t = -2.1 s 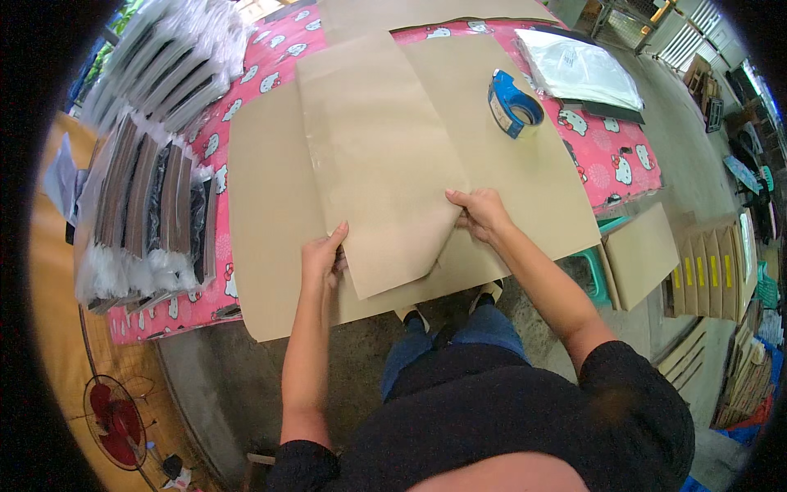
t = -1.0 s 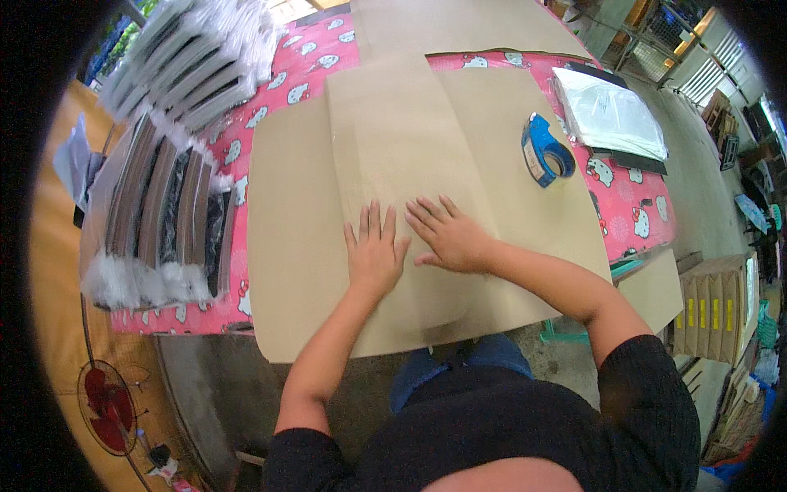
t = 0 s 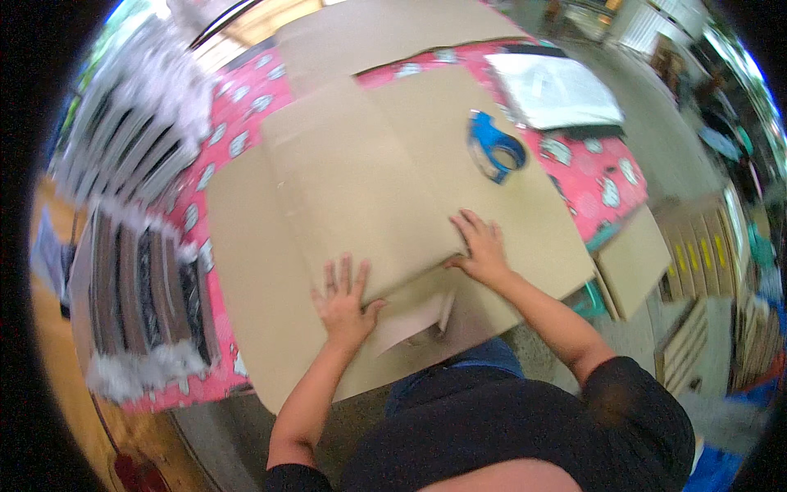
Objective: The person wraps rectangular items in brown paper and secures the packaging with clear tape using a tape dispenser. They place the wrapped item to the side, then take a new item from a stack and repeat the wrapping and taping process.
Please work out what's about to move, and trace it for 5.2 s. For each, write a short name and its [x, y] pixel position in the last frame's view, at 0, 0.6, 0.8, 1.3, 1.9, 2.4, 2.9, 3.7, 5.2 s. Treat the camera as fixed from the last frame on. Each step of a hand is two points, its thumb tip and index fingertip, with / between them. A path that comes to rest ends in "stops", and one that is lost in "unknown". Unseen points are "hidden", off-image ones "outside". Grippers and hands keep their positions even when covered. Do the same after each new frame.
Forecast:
brown paper-wrapped package: [359, 197] [361, 192] [352, 196] [338, 210] [341, 206] [345, 208] [342, 210] [335, 218] [278, 39]
blue tape dispenser: [494, 148] [494, 148] [494, 148] [494, 148] [494, 148] [474, 131] [327, 283] [500, 187] [513, 157]
left hand: [378, 304]/[365, 262] [359, 287]/[340, 251] [348, 314]/[335, 278] [345, 320]/[333, 305] [347, 301]/[291, 287] [345, 297]/[291, 296] [349, 295]/[291, 311] [384, 282]/[338, 254] [129, 230]/[140, 153]
right hand: [448, 264]/[453, 214] [401, 278]/[401, 269] [400, 269]/[400, 259] [393, 310]/[395, 296] [327, 279]/[331, 247] [473, 151]/[475, 107] [342, 294]/[311, 267] [485, 185]/[487, 164] [506, 57]/[509, 15]

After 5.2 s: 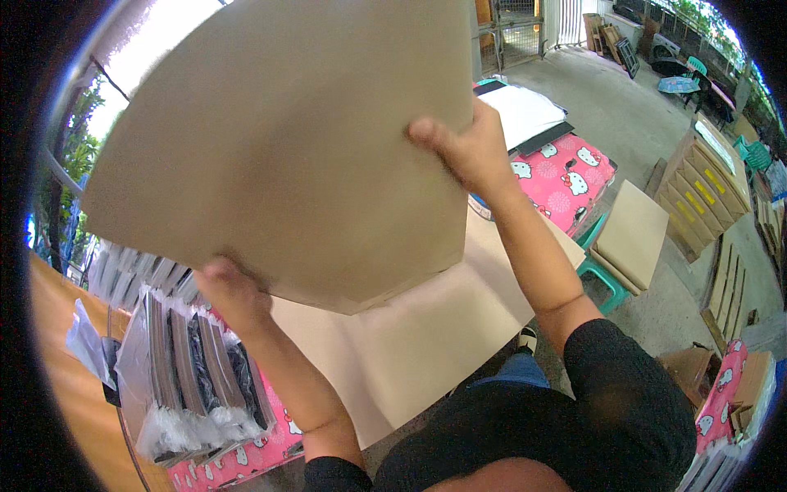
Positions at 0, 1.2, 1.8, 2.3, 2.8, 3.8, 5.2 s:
brown paper-wrapped package: [301, 148] [414, 296] [406, 285] [408, 276] [393, 277] [413, 273] [398, 276]
left hand: [211, 269]/[206, 227] [354, 336]/[317, 348] [373, 282]/[354, 266] [400, 289]/[382, 261] [399, 347]/[396, 304] [443, 372]/[442, 366] [408, 304]/[384, 293]
right hand: [403, 130]/[415, 98] [388, 261]/[390, 246] [466, 279]/[459, 246] [473, 306]/[476, 281] [411, 369]/[418, 350] [501, 336]/[500, 330] [429, 312]/[408, 280]

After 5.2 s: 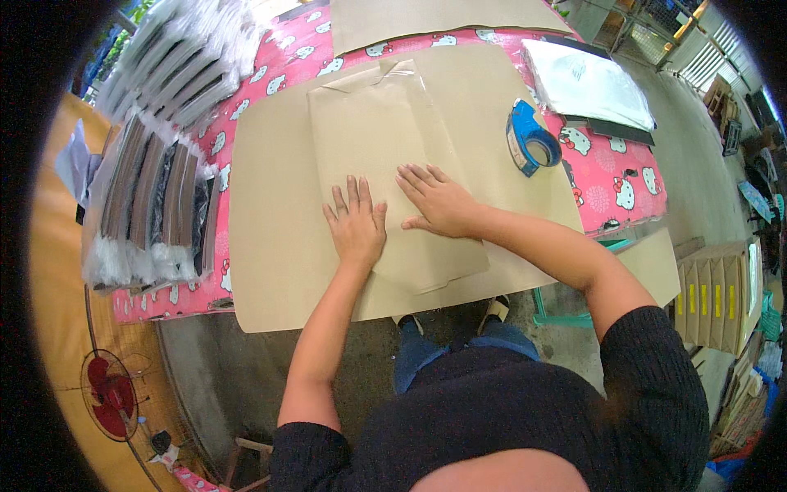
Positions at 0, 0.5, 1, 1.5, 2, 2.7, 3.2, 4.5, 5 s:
brown paper-wrapped package: [387, 172] [383, 152] [388, 151] [370, 155] [372, 166] [373, 156] [365, 162] [357, 170] [369, 159]
blue tape dispenser: [531, 138] [531, 138] [531, 138] [531, 138] [531, 138] [531, 138] [463, 115] [392, 166] [396, 186]
left hand: [383, 207]/[364, 184] [398, 238]/[386, 188] [396, 234]/[386, 187] [382, 227]/[373, 191] [360, 260]/[353, 248] [354, 229]/[302, 215] [354, 227]/[295, 226] [388, 198]/[347, 182] [390, 204]/[356, 183]
right hand: [401, 226]/[396, 181] [428, 231]/[415, 181] [469, 237]/[489, 187] [433, 219]/[424, 208] [409, 250]/[415, 237] [360, 181]/[371, 154] [460, 121]/[454, 93] [371, 160]/[380, 148] [373, 188]/[374, 170]

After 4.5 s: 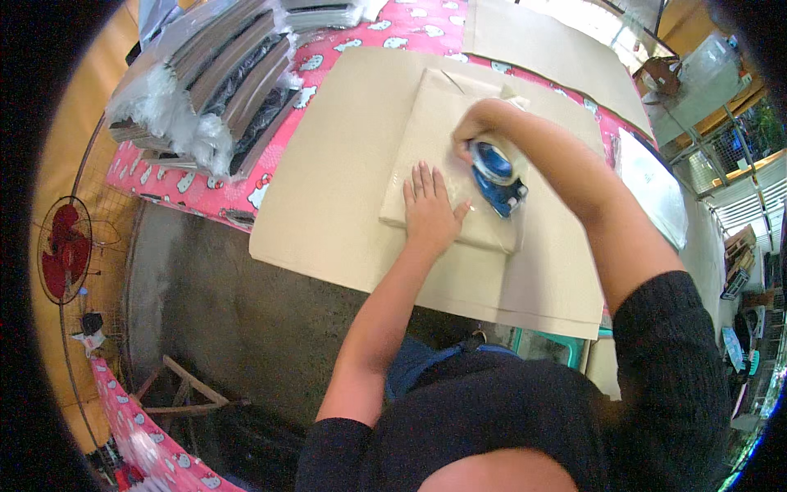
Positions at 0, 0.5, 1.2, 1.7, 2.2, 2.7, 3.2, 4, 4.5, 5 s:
brown paper-wrapped package: [455, 160] [466, 153] [458, 153] [481, 155] [508, 169] [485, 164] [602, 148] [686, 371] [627, 368] [625, 370]
blue tape dispenser: [497, 175] [485, 192] [534, 204] [562, 228] [601, 248] [585, 201] [596, 208] stops
left hand: [470, 199]/[439, 166] [467, 205]/[445, 171] [468, 209]/[456, 174] [507, 200]/[503, 173] [501, 200]/[498, 173] [419, 172]/[396, 159] [338, 124]/[355, 96] [712, 323]/[695, 322] [610, 345]/[609, 329] [605, 347]/[594, 334]
right hand: [481, 159]/[490, 154] [463, 184]/[467, 168] [521, 196]/[528, 183] [573, 247]/[555, 211] [607, 271]/[601, 231] [546, 239]/[561, 216] [572, 242]/[629, 193] [680, 410]/[668, 409] [609, 392]/[596, 397] [602, 398]/[590, 398]

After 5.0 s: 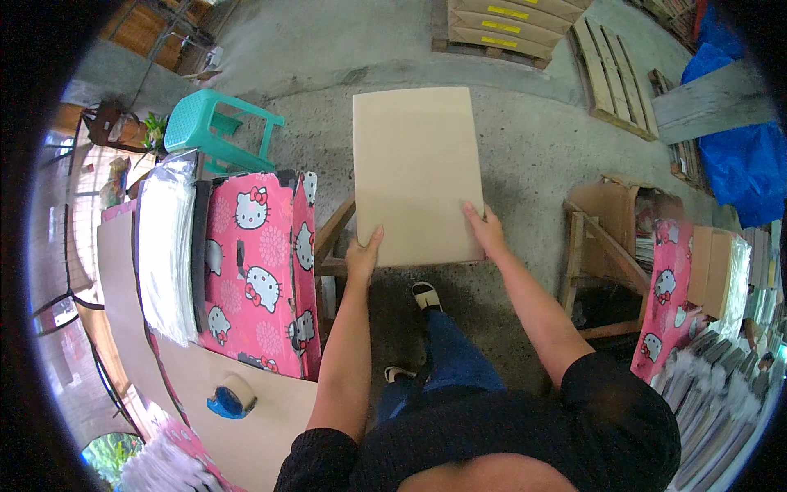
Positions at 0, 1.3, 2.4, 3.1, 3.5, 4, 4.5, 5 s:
brown paper-wrapped package: [418, 175] [370, 270] stops
blue tape dispenser: [230, 397] [230, 397] [230, 397] [230, 397] [230, 397] [230, 397] [230, 397] [229, 348]
plastic-wrapped bundle of black sheets: outside outside outside outside outside [230, 475] [252, 448] [256, 466]
large brown paper sheet: [234, 437] [234, 437] [234, 437] [234, 437] [234, 437] [234, 437] [234, 437] [277, 475]
left hand: [381, 229]/[369, 234] outside outside outside outside [277, 486]/[278, 479] [283, 463]/[291, 456] outside
right hand: [467, 206]/[471, 205] [249, 458]/[239, 452] outside outside/[203, 477] [241, 474]/[207, 444] [249, 461]/[243, 441] [253, 432]/[260, 412] [253, 336]/[249, 320]

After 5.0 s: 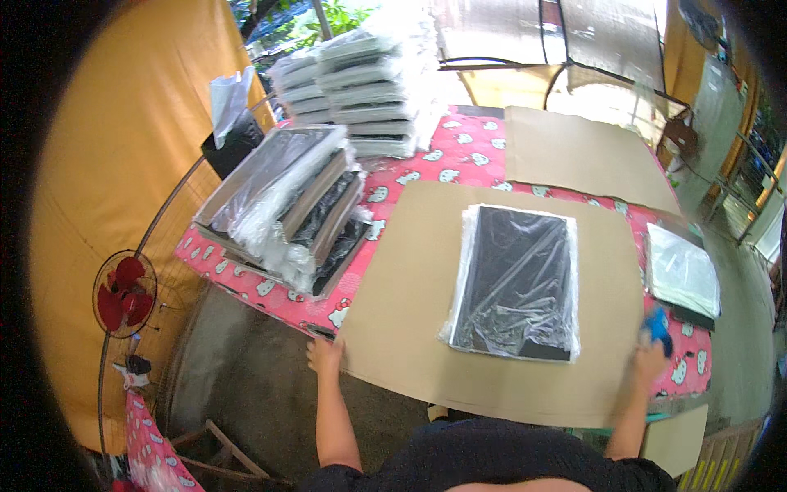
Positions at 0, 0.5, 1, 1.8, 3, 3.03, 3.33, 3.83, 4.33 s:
blue tape dispenser: [658, 332] [675, 346] stops
large brown paper sheet: [492, 301] [489, 302] [501, 303] [502, 283] [511, 261] [511, 261] [513, 262] [556, 294] [550, 319]
left hand: [347, 338]/[331, 334] [336, 345]/[329, 344] [369, 344]/[369, 344] [455, 259]/[457, 258] [510, 306]/[512, 278] [510, 305]/[512, 277] [509, 308]/[513, 278] [478, 239]/[475, 218] [473, 245]/[474, 228]
right hand: [643, 344]/[653, 345] [639, 365]/[651, 367] [656, 357]/[660, 353] [578, 265]/[582, 269] [509, 300]/[516, 301] [509, 300]/[516, 302] [505, 302]/[516, 304] [487, 298]/[484, 278] [657, 351]/[681, 337]

